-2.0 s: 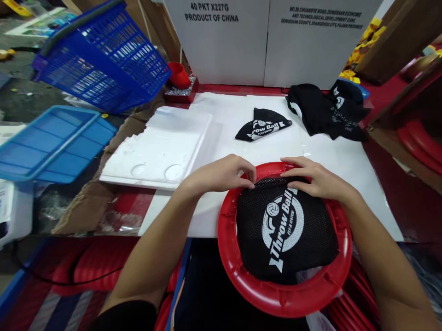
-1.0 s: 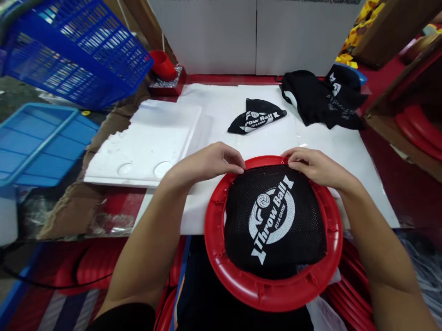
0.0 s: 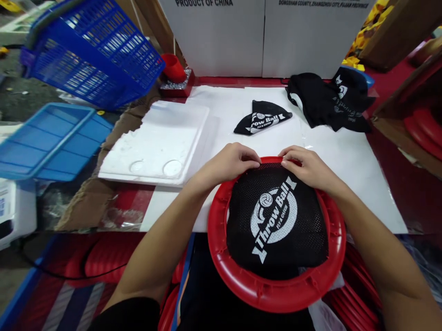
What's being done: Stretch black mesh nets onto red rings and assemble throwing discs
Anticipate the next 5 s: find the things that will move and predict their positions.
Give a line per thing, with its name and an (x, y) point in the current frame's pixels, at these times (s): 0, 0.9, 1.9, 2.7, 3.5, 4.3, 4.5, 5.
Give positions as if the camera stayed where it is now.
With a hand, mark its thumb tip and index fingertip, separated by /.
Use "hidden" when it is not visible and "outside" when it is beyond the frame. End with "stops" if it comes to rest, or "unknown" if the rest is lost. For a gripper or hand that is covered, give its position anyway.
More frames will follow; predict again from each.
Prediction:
red plastic ring with pegs: (276, 234) (276, 234) (286, 210) (273, 229) stops
black mesh net with Throw Ball logo: (276, 221) (275, 221) (283, 202) (269, 220) (267, 215) stops
left hand: (258, 164)/(262, 167) (267, 163)/(271, 160) (256, 174)/(243, 171) (265, 175)/(263, 174) (257, 164)/(259, 160) (266, 162)/(267, 162) (266, 161)/(269, 163) (267, 157)/(267, 156)
right hand: (282, 162)/(283, 168) (273, 163)/(274, 169) (310, 173)/(304, 167) (298, 179)/(300, 180) (301, 166)/(301, 173) (289, 166)/(290, 170) (289, 163)/(290, 168) (290, 159)/(290, 165)

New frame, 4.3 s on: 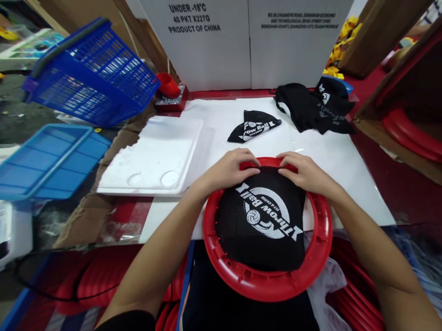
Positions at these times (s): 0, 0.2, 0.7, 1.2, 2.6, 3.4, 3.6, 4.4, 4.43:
red plastic ring with pegs: (268, 228) (268, 227) (269, 227) (268, 231) (268, 205) (262, 210) (263, 210) (270, 213) (271, 213)
black mesh net with Throw Ball logo: (261, 217) (261, 216) (262, 215) (261, 218) (263, 201) (260, 203) (261, 205) (268, 205) (269, 205)
left hand: (259, 167)/(260, 167) (259, 166)/(262, 167) (260, 162)/(260, 161) (267, 163)/(270, 165) (258, 166)/(259, 161) (248, 155)/(249, 157) (250, 155)/(251, 158) (250, 158)/(250, 162) (250, 158)/(250, 163)
right hand: (281, 169)/(282, 172) (280, 166)/(282, 170) (281, 163)/(282, 168) (280, 169)/(282, 172) (279, 179)/(284, 175) (291, 170)/(295, 171) (293, 166)/(298, 170) (295, 163)/(294, 167) (296, 162)/(293, 165)

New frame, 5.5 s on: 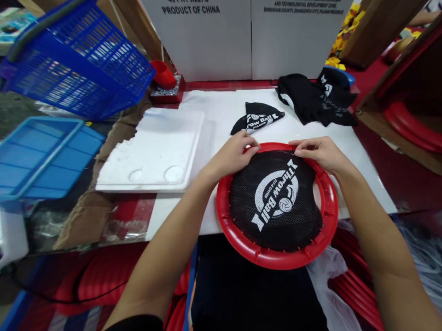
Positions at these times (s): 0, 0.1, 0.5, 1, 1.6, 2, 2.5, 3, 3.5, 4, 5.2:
red plastic ring with pegs: (277, 206) (278, 206) (276, 207) (277, 208) (274, 208) (275, 208) (280, 219) (279, 222) (279, 223) (275, 215) (280, 222)
black mesh net with Throw Ball logo: (275, 199) (276, 199) (275, 199) (275, 200) (271, 200) (271, 200) (277, 209) (277, 213) (277, 214) (273, 207) (280, 212)
left hand: (259, 150)/(260, 153) (267, 155)/(269, 154) (269, 154)/(268, 155) (263, 149)/(268, 143) (271, 146)/(274, 141) (265, 149)/(273, 151) (272, 157)/(271, 160) (269, 164)/(267, 164) (270, 165)/(269, 166) (260, 160)/(261, 161) (265, 158)/(264, 162)
right hand: (294, 153)/(296, 154) (294, 152)/(295, 155) (295, 152)/(292, 157) (284, 148)/(283, 155) (284, 148)/(280, 154) (284, 147)/(280, 153) (286, 150)/(282, 153) (290, 153)/(282, 152) (276, 166)/(264, 166) (295, 160)/(290, 156) (293, 158)/(294, 163)

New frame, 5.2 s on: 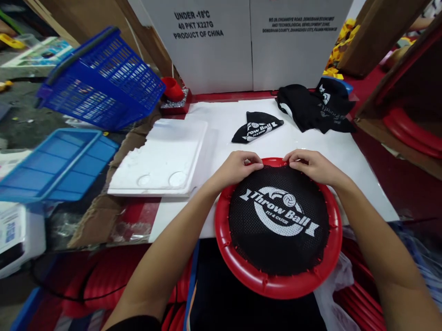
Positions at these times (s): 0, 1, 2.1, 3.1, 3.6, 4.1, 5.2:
red plastic ring with pegs: (278, 227) (272, 226) (272, 226) (262, 221) (262, 214) (275, 225) (280, 284)
black mesh net with Throw Ball logo: (278, 217) (273, 216) (273, 216) (267, 213) (264, 204) (275, 200) (284, 253)
red ribbed cover ring: hidden hidden hidden outside outside (271, 228) (280, 281)
left hand: (263, 165)/(263, 168) (272, 165)/(273, 166) (270, 167)/(274, 166) (289, 237)/(297, 205) (229, 253)/(236, 239) (260, 268)/(274, 236) outside/(329, 318)
right hand: (290, 164)/(292, 169) (280, 162)/(281, 167) (292, 170)/(293, 173) (344, 134)/(341, 131) (440, 149)/outside (342, 306)/(312, 249) unknown

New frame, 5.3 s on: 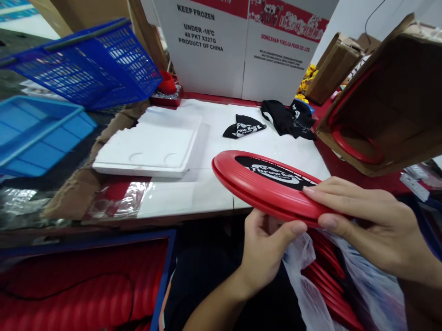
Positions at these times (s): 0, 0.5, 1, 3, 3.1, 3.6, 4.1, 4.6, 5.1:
red plastic ring with pegs: (273, 189) (273, 189) (261, 190) (276, 139) (277, 147) (282, 150) (292, 150) (285, 141) (277, 139)
black mesh net with Throw Ball logo: (275, 173) (276, 175) (263, 180) (273, 151) (274, 156) (276, 159) (285, 161) (283, 153) (278, 149)
red ribbed cover ring: (274, 181) (275, 183) (261, 187) (277, 136) (277, 144) (283, 146) (294, 147) (287, 137) (279, 135)
left hand: (303, 221)/(295, 208) (304, 223)/(298, 212) (267, 214)/(267, 221) (171, 149)/(203, 165) (188, 146)/(205, 165) (153, 97)/(211, 138) (260, 129)/(236, 140) (261, 125)/(230, 134) (268, 124)/(262, 118)
right hand: (318, 218)/(304, 193) (318, 224)/(304, 198) (276, 236)/(266, 226) (342, 157)/(323, 156) (348, 147)/(327, 153) (351, 149)/(325, 158) (375, 139)/(336, 152) (386, 96)/(339, 122) (378, 90)/(331, 120)

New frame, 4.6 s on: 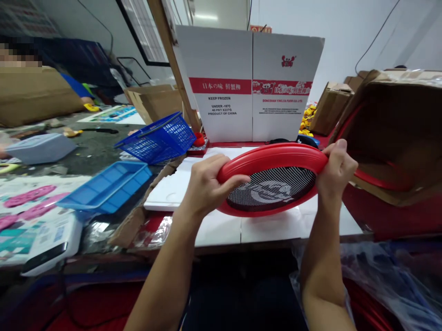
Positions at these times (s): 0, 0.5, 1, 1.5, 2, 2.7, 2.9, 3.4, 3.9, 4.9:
red plastic ring with pegs: (271, 180) (266, 178) (267, 179) (267, 178) (262, 171) (260, 169) (260, 167) (253, 165) (248, 168) (263, 182)
black mesh net with Throw Ball logo: (271, 189) (268, 186) (269, 186) (268, 185) (262, 177) (261, 176) (260, 175) (253, 173) (251, 177) (263, 191)
red ribbed cover ring: (271, 177) (267, 176) (267, 176) (268, 175) (262, 168) (260, 167) (260, 165) (253, 163) (248, 166) (263, 179)
left hand: (248, 172)/(230, 178) (254, 170)/(253, 164) (261, 168)/(259, 160) (257, 166)/(254, 161) (261, 150)/(244, 151) (254, 153)/(247, 153) (250, 151)/(244, 150) (234, 154)/(223, 157) (215, 174)/(200, 186) (229, 188)/(217, 188)
right hand: (347, 139)/(320, 159) (341, 134)/(315, 157) (312, 160)/(306, 161) (297, 167)/(299, 157) (287, 152)/(291, 148) (267, 155)/(274, 145) (266, 149)/(271, 139) (308, 177)/(290, 172) (308, 180)/(287, 178) (337, 145)/(316, 167)

